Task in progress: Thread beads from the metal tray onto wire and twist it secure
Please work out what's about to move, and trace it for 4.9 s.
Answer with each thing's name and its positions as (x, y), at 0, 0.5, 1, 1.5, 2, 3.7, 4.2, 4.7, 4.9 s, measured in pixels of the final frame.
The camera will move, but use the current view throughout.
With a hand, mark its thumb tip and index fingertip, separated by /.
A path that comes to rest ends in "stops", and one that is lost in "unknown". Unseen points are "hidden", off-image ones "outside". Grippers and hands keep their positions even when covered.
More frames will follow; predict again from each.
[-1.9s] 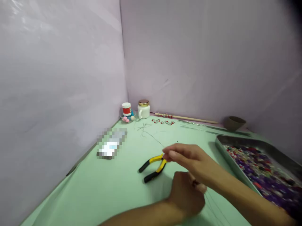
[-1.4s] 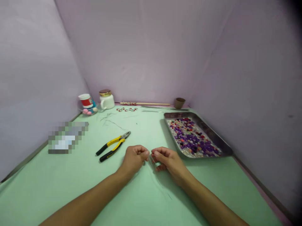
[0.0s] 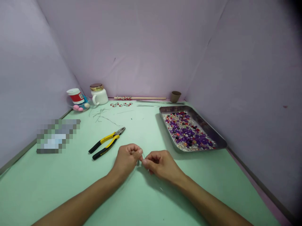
thin silver wire strands: (142, 158) (139, 152) (133, 151) (134, 151) (135, 151) hidden (148, 137) stops
left hand: (143, 151)/(142, 156) (135, 142)/(134, 148) (130, 140)/(128, 142) (130, 140)/(127, 142) (132, 140)/(131, 144) unknown
right hand: (143, 161)/(145, 168) (140, 166)/(147, 170) (137, 171)/(145, 175) (146, 163)/(149, 172) (141, 180)/(141, 178) (194, 123)/(187, 122) (187, 132)/(179, 132) (196, 119)/(190, 119) (195, 123)/(192, 124)

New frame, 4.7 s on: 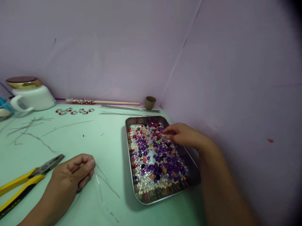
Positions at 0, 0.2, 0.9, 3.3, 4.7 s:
right hand: (167, 139)/(161, 137) (166, 144)/(163, 144) (170, 148)/(163, 152) (146, 139)/(143, 140) (177, 156)/(172, 157)

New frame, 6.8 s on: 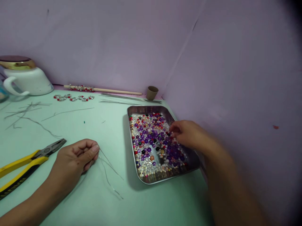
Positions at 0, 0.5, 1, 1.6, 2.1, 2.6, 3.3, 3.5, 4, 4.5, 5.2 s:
thin silver wire strands: (102, 158) (102, 157) (102, 158) (102, 157) (102, 158) (101, 159) (100, 163) (97, 168) (10, 219) outside outside
small white bead: hidden hidden hidden hidden hidden hidden (152, 122) (133, 161) outside outside outside
left hand: (100, 147)/(98, 151) (99, 147)/(98, 152) (100, 147)/(98, 152) (99, 148)/(97, 152) (100, 147)/(97, 155) (100, 146)/(97, 156) (98, 148)/(95, 156) (96, 151)/(93, 158) outside outside outside
right hand: (176, 138)/(170, 136) (178, 137)/(170, 133) (174, 138)/(166, 137) (173, 141)/(167, 141) (161, 129)/(153, 123) (149, 122)/(147, 123) (155, 124)/(153, 124) (131, 163)/(136, 162) outside outside outside

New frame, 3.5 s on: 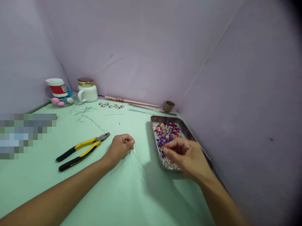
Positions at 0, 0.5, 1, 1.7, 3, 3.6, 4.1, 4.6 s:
thin silver wire strands: (135, 153) (107, 162) (107, 163) (106, 163) (106, 163) (106, 164) (116, 170) (125, 193)
small white bead: (164, 148) (129, 188) (129, 192) (130, 191) (130, 190) (130, 191) (133, 185) (122, 186)
left hand: (135, 141)/(133, 146) (101, 144)/(99, 149) (100, 149)/(99, 155) (99, 147)/(99, 152) (98, 148)/(98, 153) (99, 148)/(99, 153) (110, 158)/(107, 161) (121, 180)/(119, 183)
right hand: (164, 149)/(166, 150) (130, 189)/(131, 179) (128, 197)/(129, 187) (128, 195)/(130, 186) (129, 195)/(129, 186) (128, 196)/(129, 187) (138, 190)/(135, 180) (144, 183)/(143, 178)

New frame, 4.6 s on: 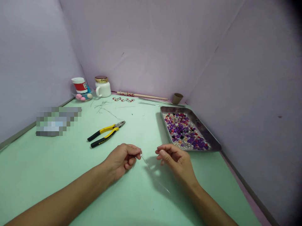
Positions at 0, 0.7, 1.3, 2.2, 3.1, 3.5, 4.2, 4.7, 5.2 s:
thin silver wire strands: (144, 160) (145, 168) (145, 166) (149, 162) (150, 157) (152, 162) (145, 164) (146, 165) (146, 167)
small white bead: (141, 155) (149, 162) (150, 159) (150, 160) (151, 155) (150, 155) hidden hidden hidden
left hand: (140, 151)/(139, 153) (150, 156)/(147, 160) (149, 156)/(147, 160) (149, 156)/(148, 162) (150, 157)/(154, 166) (151, 157)/(152, 158) (151, 156)/(149, 159) (150, 154)/(148, 158) (150, 152)/(146, 156)
right hand: (159, 151)/(158, 150) (149, 166)/(153, 167) (148, 161)/(150, 163) (149, 158)/(151, 164) (150, 156)/(151, 162) (150, 155)/(151, 164) (146, 159)/(147, 163) (147, 160)/(149, 161) (145, 164)/(146, 168)

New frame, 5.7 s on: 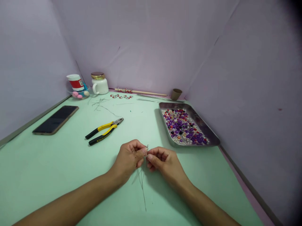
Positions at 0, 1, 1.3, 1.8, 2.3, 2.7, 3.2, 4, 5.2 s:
thin silver wire strands: (144, 163) (149, 162) (151, 162) (155, 160) (155, 160) (154, 161) (152, 162) (148, 164) (142, 161)
left hand: (148, 148)/(145, 153) (151, 152)/(147, 157) (151, 154)/(148, 158) (150, 156)/(149, 159) (150, 159)/(148, 164) (154, 172)/(149, 181) (151, 181)/(154, 174) (148, 156)/(146, 160) (144, 154)/(138, 156)
right hand: (146, 156)/(146, 157) (149, 155)/(151, 153) (149, 152)/(151, 155) (153, 147)/(154, 149) (154, 148)/(155, 149) (153, 148)/(154, 150) (149, 149)/(151, 151) (148, 153)/(149, 155) (143, 165)/(146, 162)

